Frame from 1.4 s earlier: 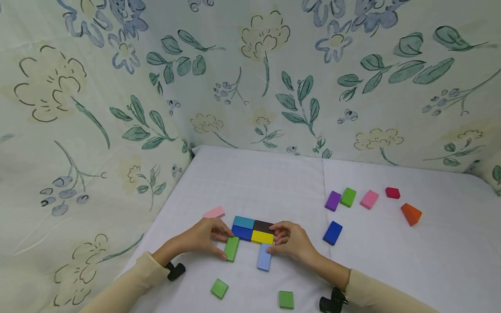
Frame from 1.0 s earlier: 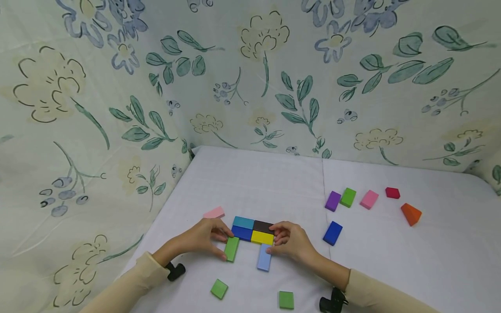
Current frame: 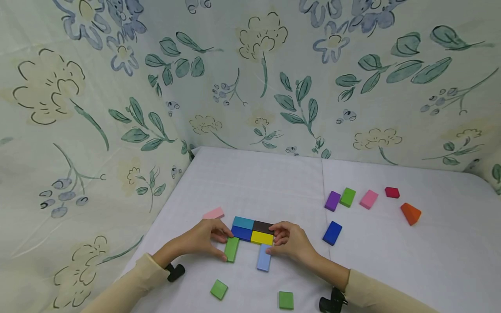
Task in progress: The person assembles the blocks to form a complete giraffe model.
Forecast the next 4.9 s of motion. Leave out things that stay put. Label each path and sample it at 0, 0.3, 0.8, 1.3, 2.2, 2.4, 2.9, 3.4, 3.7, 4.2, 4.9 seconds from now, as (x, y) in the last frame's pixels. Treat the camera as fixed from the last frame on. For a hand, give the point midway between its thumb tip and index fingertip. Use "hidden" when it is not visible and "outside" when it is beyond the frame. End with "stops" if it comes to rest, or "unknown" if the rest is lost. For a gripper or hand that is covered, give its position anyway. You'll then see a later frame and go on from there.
green square block: (219, 290) (219, 290) (219, 290) (219, 290) (219, 289) (219, 289) (220, 289) (220, 274) (221, 269) (224, 269) (225, 268)
left hand: (233, 249) (233, 249) (233, 248) (222, 270) (220, 288) (220, 289) (220, 289) (220, 276) (220, 271) stops

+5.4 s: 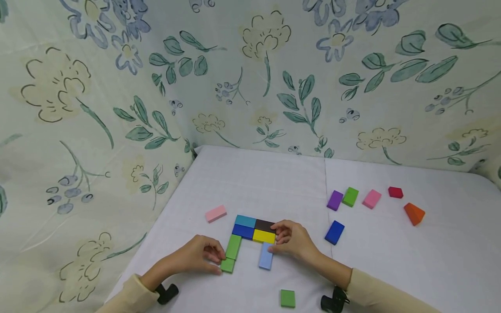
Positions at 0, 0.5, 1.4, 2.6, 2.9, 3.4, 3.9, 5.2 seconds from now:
left hand: (226, 268) (226, 267) (227, 267) (238, 234) stops
right hand: (274, 240) (274, 241) (274, 241) (274, 241) (274, 241) (276, 241) (285, 255) (295, 300)

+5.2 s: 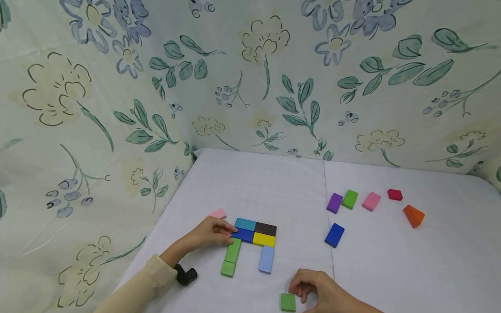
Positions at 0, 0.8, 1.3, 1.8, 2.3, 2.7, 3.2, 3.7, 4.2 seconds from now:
green square block: (288, 302) (288, 302) (288, 302) (280, 292) (269, 284) (267, 281) stops
right hand: (296, 303) (294, 304) (293, 303) (286, 296) (276, 289) (273, 286) stops

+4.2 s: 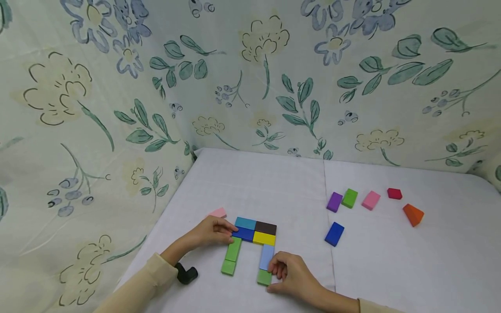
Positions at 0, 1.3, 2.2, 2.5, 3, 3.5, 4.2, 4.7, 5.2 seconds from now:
right hand: (272, 283) (270, 282) (275, 249) (275, 244) stops

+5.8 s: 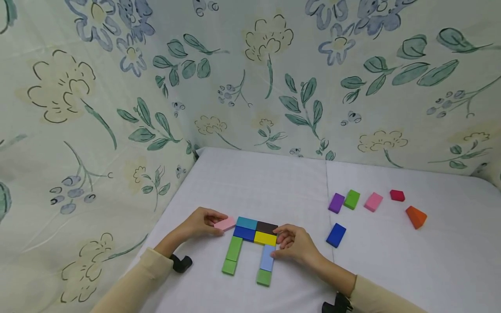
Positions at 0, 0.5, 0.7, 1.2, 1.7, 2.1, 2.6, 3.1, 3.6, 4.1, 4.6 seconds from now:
left hand: (228, 226) (228, 228) (228, 229) (229, 229) (229, 230) (233, 222) (245, 223) stops

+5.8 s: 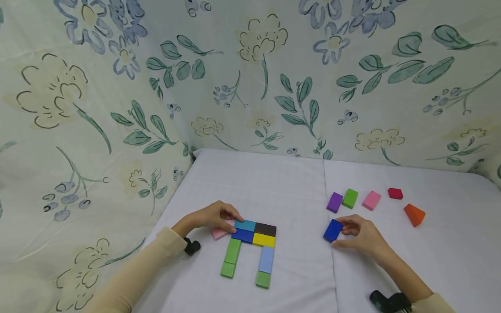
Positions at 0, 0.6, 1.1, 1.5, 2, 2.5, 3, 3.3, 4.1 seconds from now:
dark blue rectangular block: (333, 230) (313, 227) (296, 226) (287, 228) stops
right hand: (338, 233) (319, 229) (302, 229) (293, 231) (291, 233) (289, 232) (289, 232) (289, 231) (293, 225)

